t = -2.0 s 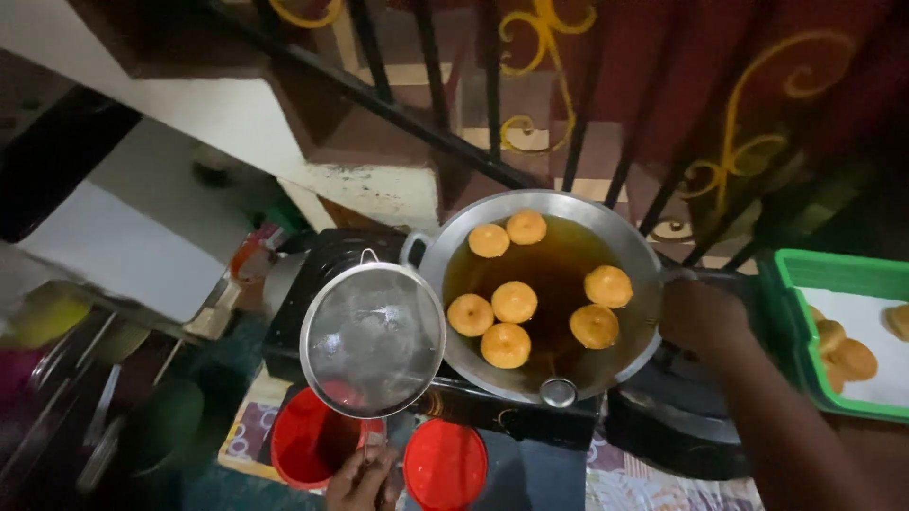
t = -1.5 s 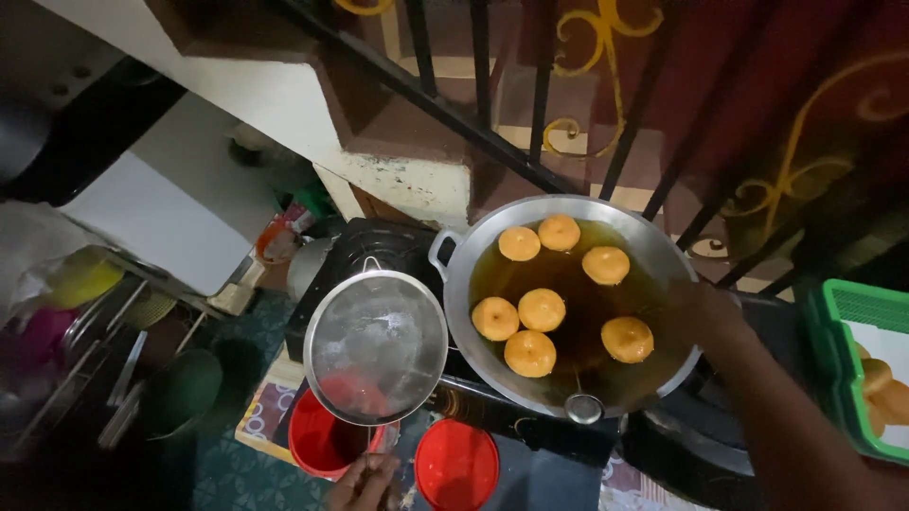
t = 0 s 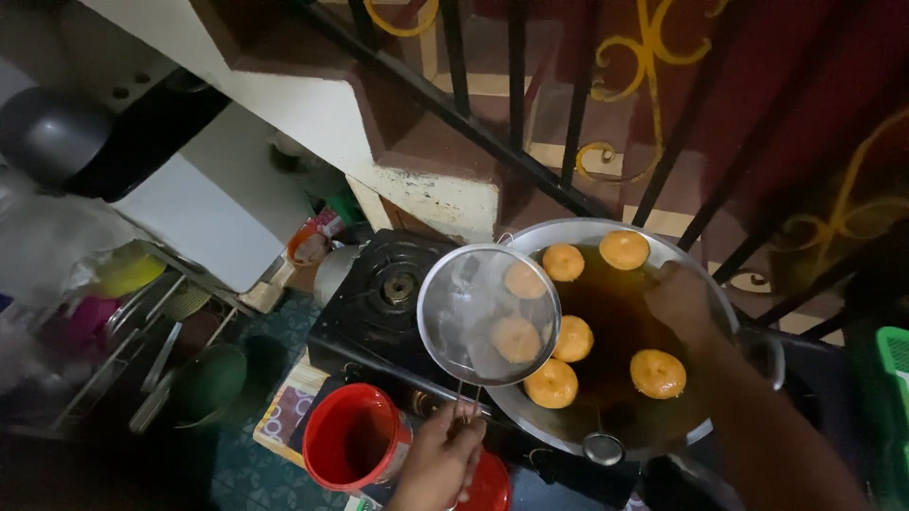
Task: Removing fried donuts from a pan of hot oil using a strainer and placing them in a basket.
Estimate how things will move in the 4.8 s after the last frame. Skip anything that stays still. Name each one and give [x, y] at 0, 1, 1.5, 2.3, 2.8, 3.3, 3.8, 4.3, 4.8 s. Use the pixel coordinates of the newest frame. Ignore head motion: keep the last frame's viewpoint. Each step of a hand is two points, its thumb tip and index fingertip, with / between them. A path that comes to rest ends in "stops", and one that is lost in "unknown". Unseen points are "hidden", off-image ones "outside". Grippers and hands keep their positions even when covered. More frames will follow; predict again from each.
metal mesh strainer: [489, 314] [514, 301] [488, 300] [467, 305] [475, 315] [528, 336] [494, 331] [496, 326] [487, 325]
metal fork: hidden [593, 292] [610, 353] [583, 327] [616, 309] [575, 282] [619, 323] [670, 370] [666, 360]
golden fried donut: [623, 250] [527, 315] [502, 314] [480, 318] [488, 328] [537, 355] [510, 351] [512, 345] [503, 344]
golden fried donut: [570, 338] [570, 338] [570, 338] [570, 338] [577, 289] [521, 307] [481, 309] [489, 303] [479, 303]
golden fried donut: [658, 373] [658, 373] [658, 373] [658, 373] [658, 373] [658, 373] [658, 373] [645, 361] [621, 339]
left hand: [481, 420]/[488, 424] [502, 406]/[511, 405] [479, 409]/[483, 407] [460, 415]/[468, 409] [466, 421]/[475, 427] [503, 434]/[506, 437] [477, 432]/[481, 437] [477, 427]/[483, 436] [469, 426]/[479, 434]
right hand: [653, 287]/[660, 285] [634, 325]/[637, 316] [620, 355]/[624, 361] [598, 334]/[601, 336] [628, 315]/[633, 328] [600, 302]/[600, 304] [718, 363]/[737, 343] [710, 371]/[712, 379] [698, 355]/[704, 373]

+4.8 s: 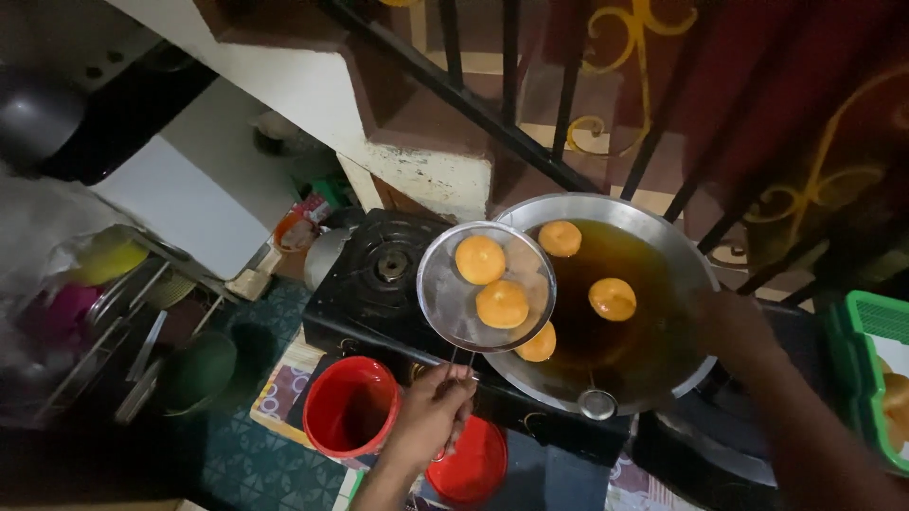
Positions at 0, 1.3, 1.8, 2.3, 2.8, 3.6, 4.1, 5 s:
metal mesh strainer: [486, 287] [474, 288] [482, 283] [509, 273] [504, 286] [505, 298] [477, 296] [479, 289]
metal fork: [653, 319] [591, 275] [607, 259] [509, 314] [540, 262] hidden hidden [595, 243]
golden fried donut: [501, 304] [490, 305] [497, 299] [521, 286] [520, 304] [520, 330] [493, 326] [494, 318]
golden fried donut: [480, 260] [459, 253] [462, 250] [476, 246] [461, 262] [525, 286] [512, 270] [509, 256]
golden fried donut: [612, 298] [561, 253] [569, 233] [463, 296] [457, 303] [465, 311] [442, 307] [444, 296]
golden fried donut: [560, 238] [560, 238] [560, 238] [560, 238] [560, 238] [560, 238] [560, 238] [565, 200]
left hand: [470, 382]/[480, 389] [461, 382]/[466, 389] [473, 375]/[480, 376] [496, 373]/[504, 371] [487, 383]/[494, 382] [479, 394]/[487, 396] [452, 394]/[463, 395] [460, 381]/[464, 382]
right hand: [683, 313]/[688, 330] [601, 279]/[605, 291] [618, 259]/[625, 269] [522, 308]/[527, 319] [552, 257]/[562, 271] [645, 243]/[654, 248] [598, 274]/[609, 283] [598, 256]/[604, 246]

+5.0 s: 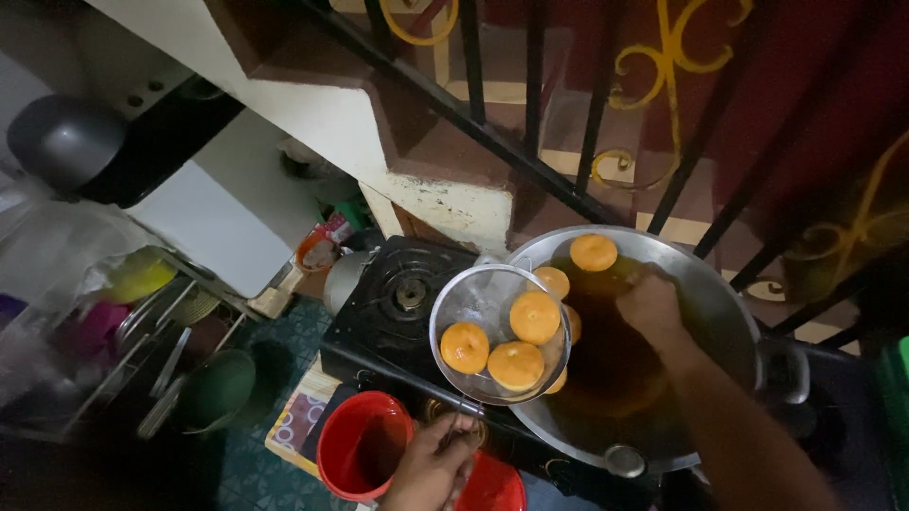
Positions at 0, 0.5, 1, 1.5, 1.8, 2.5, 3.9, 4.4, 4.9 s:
metal mesh strainer: [500, 334] [525, 338] [530, 350] [533, 352] [529, 352] [490, 288] [486, 308] [557, 318] [545, 330]
metal fork: [622, 280] [607, 266] [563, 278] [562, 316] [562, 291] [611, 306] [624, 266] [609, 310] outside
golden fried donut: [516, 365] [539, 371] [545, 381] [547, 384] [543, 385] [508, 318] [504, 335] [577, 349] [565, 360]
golden fried donut: [534, 317] [558, 324] [564, 333] [566, 339] [559, 335] [525, 268] [514, 288] [597, 298] [581, 312]
golden fried donut: [464, 346] [487, 349] [492, 359] [494, 363] [489, 363] [453, 303] [453, 322] [521, 331] [510, 346]
golden fried donut: [594, 253] [561, 245] [510, 333] [511, 322] [503, 328] [475, 263] [469, 282] [543, 292] [523, 320]
golden fried donut: [550, 282] [550, 282] [550, 282] [550, 282] [550, 282] [550, 282] [585, 247] [561, 313] [548, 335]
left hand: [479, 433]/[483, 434] [496, 435]/[502, 436] [498, 445]/[507, 444] [501, 451]/[508, 451] [498, 454]/[504, 453] [462, 391]/[472, 391] [468, 404]/[479, 405] [536, 417]/[545, 410] [526, 431]/[534, 432]
right hand: [625, 294]/[631, 283] [624, 265]/[626, 273] [599, 280]/[609, 285] [592, 314]/[595, 316] [596, 291]/[598, 287] [627, 308]/[633, 320] [638, 267]/[635, 271] [630, 314]/[632, 320] outside

